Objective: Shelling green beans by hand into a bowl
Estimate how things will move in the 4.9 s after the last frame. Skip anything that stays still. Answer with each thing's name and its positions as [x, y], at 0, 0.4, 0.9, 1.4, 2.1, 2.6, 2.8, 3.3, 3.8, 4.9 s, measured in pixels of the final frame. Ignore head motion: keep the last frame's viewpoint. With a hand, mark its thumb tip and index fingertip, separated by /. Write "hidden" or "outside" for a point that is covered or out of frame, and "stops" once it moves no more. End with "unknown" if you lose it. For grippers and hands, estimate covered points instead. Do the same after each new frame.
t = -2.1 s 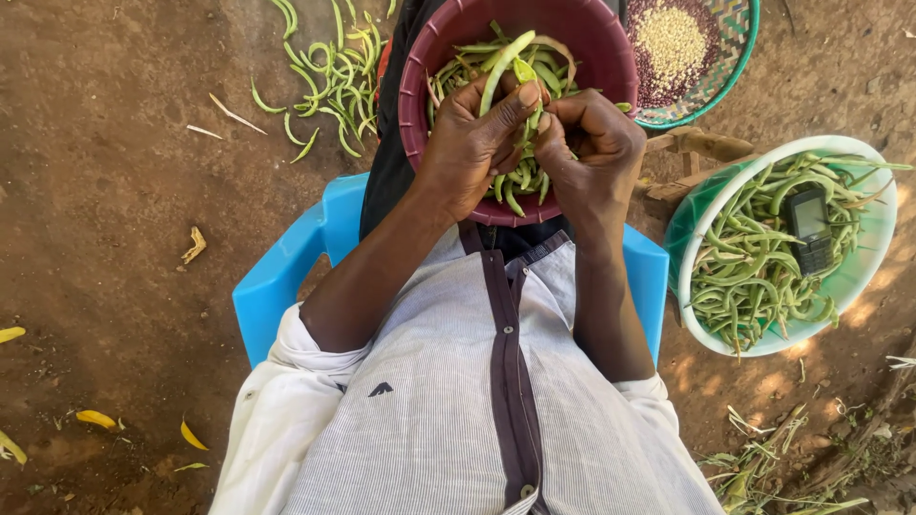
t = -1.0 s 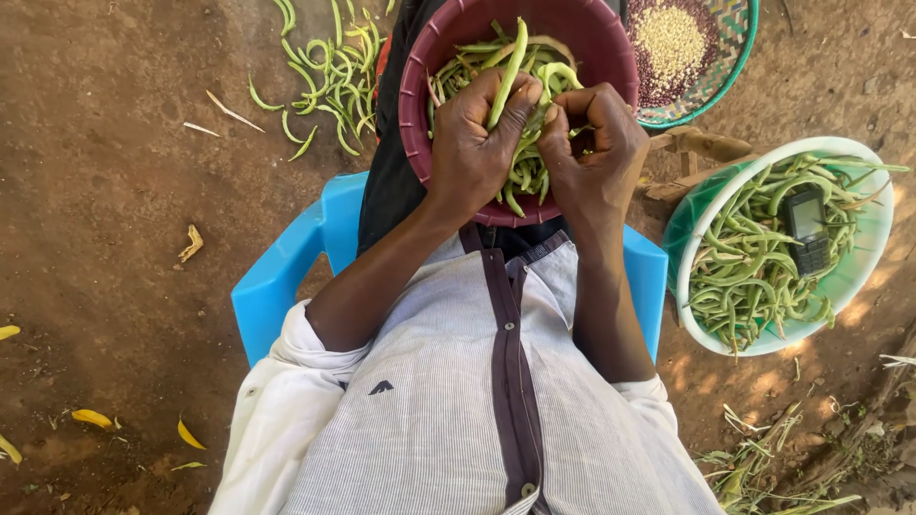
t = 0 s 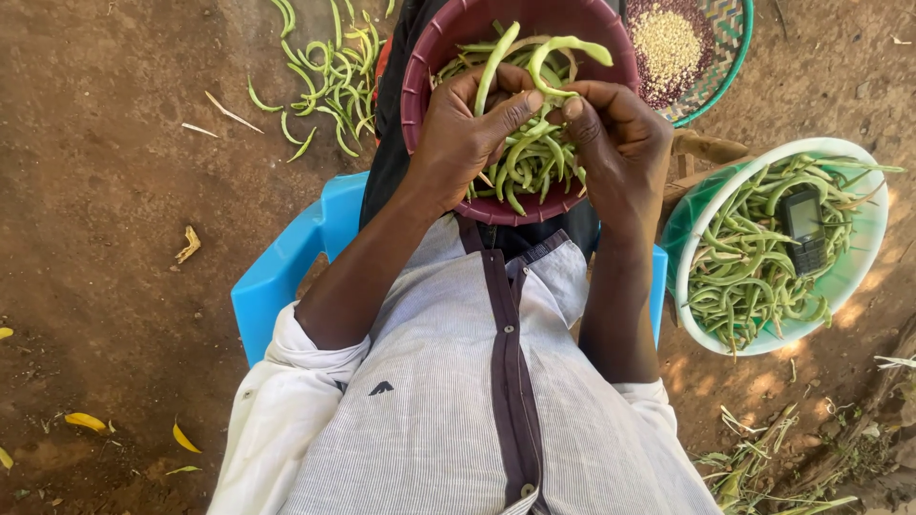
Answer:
split green bean pod: [551, 47] [544, 81] [543, 87] [288, 22] hidden hidden hidden hidden hidden hidden
long green bean pod: [492, 63] [490, 62] [484, 62] [219, 35] [529, 69] [535, 48] [547, 59] [530, 56] [523, 65] [524, 69]
left hand: [540, 96]/[530, 97] [538, 91]/[527, 102] [533, 97]/[525, 95] [270, 12]/[266, 20] [534, 112]/[523, 38] [552, 80]/[589, 70] [543, 64]/[591, 57] [547, 90]/[554, 98] [543, 100]/[551, 105] [542, 99]/[559, 100]
right hand: [568, 100]/[564, 91] [546, 128]/[553, 110] [550, 138]/[548, 115] [656, 97]/[662, 84] [544, 111]/[559, 90] [536, 126]/[548, 111] [550, 124]/[550, 116] [544, 130]/[529, 124] [541, 128]/[532, 142] [549, 127]/[540, 133]

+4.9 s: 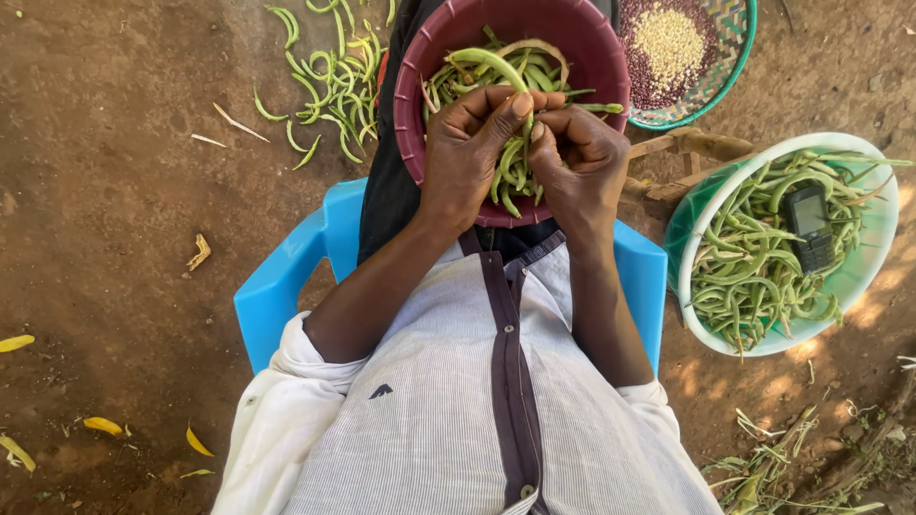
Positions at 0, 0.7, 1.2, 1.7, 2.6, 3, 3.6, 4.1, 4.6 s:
long green bean pod: [510, 72] [537, 62] [534, 54] [532, 62] [541, 58] [534, 53] [523, 56] stops
left hand: [527, 100]/[544, 101] [526, 118]/[533, 105] [524, 124]/[527, 95] [527, 132]/[531, 107] [530, 117]/[526, 105] [519, 109]/[523, 103] [528, 90]/[523, 86] [521, 84]/[525, 71] [519, 87]/[519, 87]
right hand: [538, 128]/[529, 134] [549, 122]/[537, 118] [541, 110]/[538, 106] [549, 118]/[543, 112] [536, 109]/[541, 92] [543, 85]/[533, 88] [546, 95]/[538, 102] [544, 86]/[539, 93] [534, 101]/[531, 104]

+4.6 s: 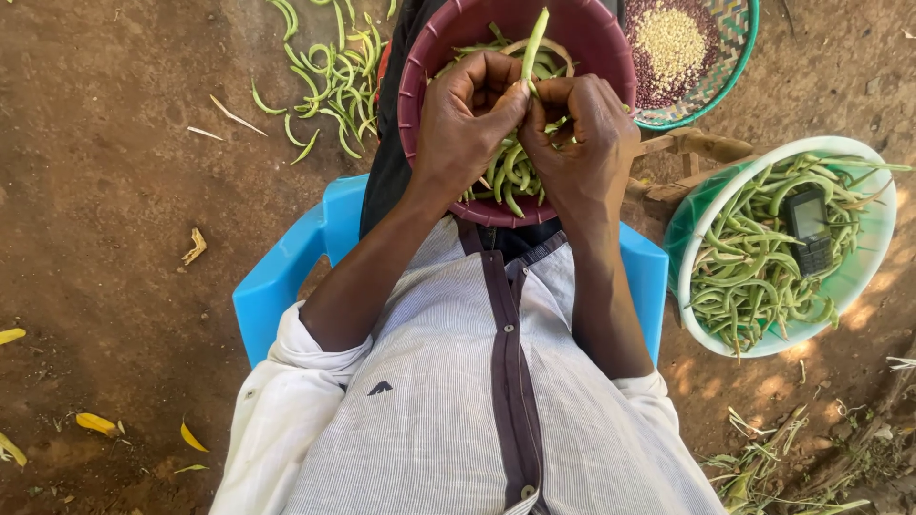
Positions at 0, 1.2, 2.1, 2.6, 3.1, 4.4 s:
long green bean pod: [531, 54] [528, 43] [520, 49] [539, 59] [538, 67] [525, 109]
left hand: [527, 88]/[527, 88] [527, 62]/[525, 63] [516, 61]/[522, 60] [528, 90]/[530, 82] [547, 87]/[552, 89] [530, 76]/[541, 74]
right hand: [541, 102]/[538, 106] [529, 98]/[532, 87] [532, 105]/[529, 82] [537, 116]/[543, 95] [538, 133]/[543, 112] [532, 117]/[519, 107]

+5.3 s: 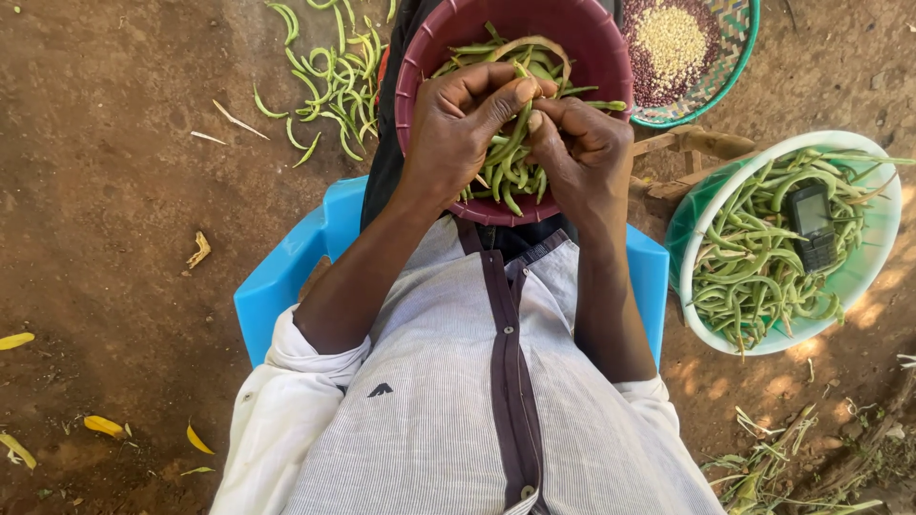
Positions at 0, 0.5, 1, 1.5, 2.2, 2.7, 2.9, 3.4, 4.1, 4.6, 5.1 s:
long green bean pod: [521, 120] [522, 128] [519, 127] [523, 133] [530, 137] [527, 104] [529, 103] [531, 106] [533, 100] [538, 86] [541, 93]
left hand: [532, 85]/[548, 85] [531, 95]/[548, 89] [523, 86]/[539, 83] [529, 94]/[546, 90] [530, 99]/[545, 94] [523, 110]/[526, 82] [524, 116]/[526, 81] [519, 104]/[530, 81] [524, 98]/[530, 85] [529, 94]/[534, 81] [530, 95]/[533, 93]
right hand: [530, 111]/[518, 120] [537, 117]/[526, 128] [525, 111]/[518, 123] [537, 119]/[526, 133] [546, 104]/[536, 124] [539, 108]/[526, 101] [538, 113]/[529, 106] [547, 107]/[535, 101] [551, 113]/[545, 114] [540, 91]/[536, 108] [544, 100]/[546, 123]

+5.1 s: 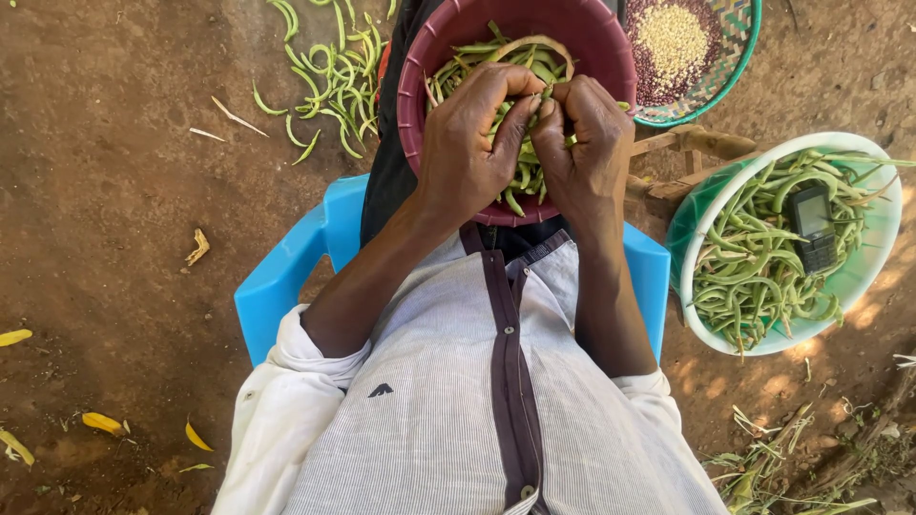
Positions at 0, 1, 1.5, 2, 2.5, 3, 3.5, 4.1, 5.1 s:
long green bean pod: [545, 94] [543, 82] [528, 72] [510, 62] [514, 81] [511, 84] [517, 76] [536, 72] hidden
left hand: [534, 97]/[537, 94] [527, 78]/[533, 76] [510, 63]/[517, 55] [503, 58]/[502, 44] [516, 75]/[500, 70] [527, 102]/[507, 81] [528, 96]/[543, 83] [538, 105]/[538, 86] [321, 30]/outside
right hand: [548, 101]/[550, 124] [549, 97]/[546, 109] [536, 90]/[533, 103] [531, 99]/[529, 89] [540, 103]/[539, 105] [544, 97]/[547, 100] [546, 88]/[549, 90] [582, 90]/[561, 86] [671, 90]/[678, 77]

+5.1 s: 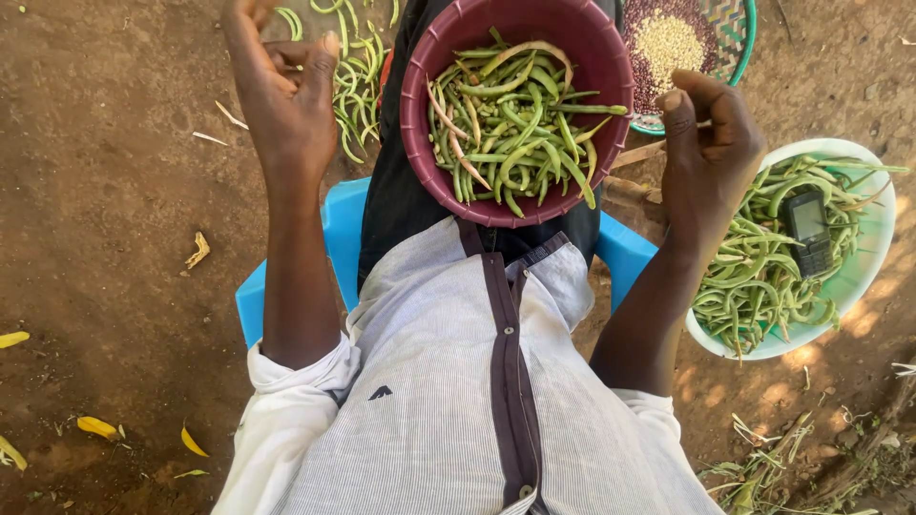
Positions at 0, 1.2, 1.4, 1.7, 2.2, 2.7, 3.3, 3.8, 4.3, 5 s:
bunch of green bean pods: hidden hidden hidden hidden [498, 48] outside outside [430, 76] [419, 33] [480, 72]
curved green bean pod: hidden hidden hidden hidden [547, 83] [534, 59] hidden hidden hidden hidden
left hand: [329, 31]/outside [424, 35]/[423, 36] [427, 21]/outside [515, 96]/[500, 76] [490, 72]/[489, 32] [510, 9]/[505, 24] outside [484, 47]/[501, 89] outside/[455, 14] [524, 71]/[542, 12]
right hand: [670, 93]/[676, 81] [670, 65]/[686, 41] [676, 54]/[694, 29] [602, 22]/outside [568, 86]/[579, 70] [564, 59]/[579, 34] [539, 92]/[544, 95] [556, 81]/[570, 65] [515, 104]/[527, 69] [544, 51]/[575, 32]

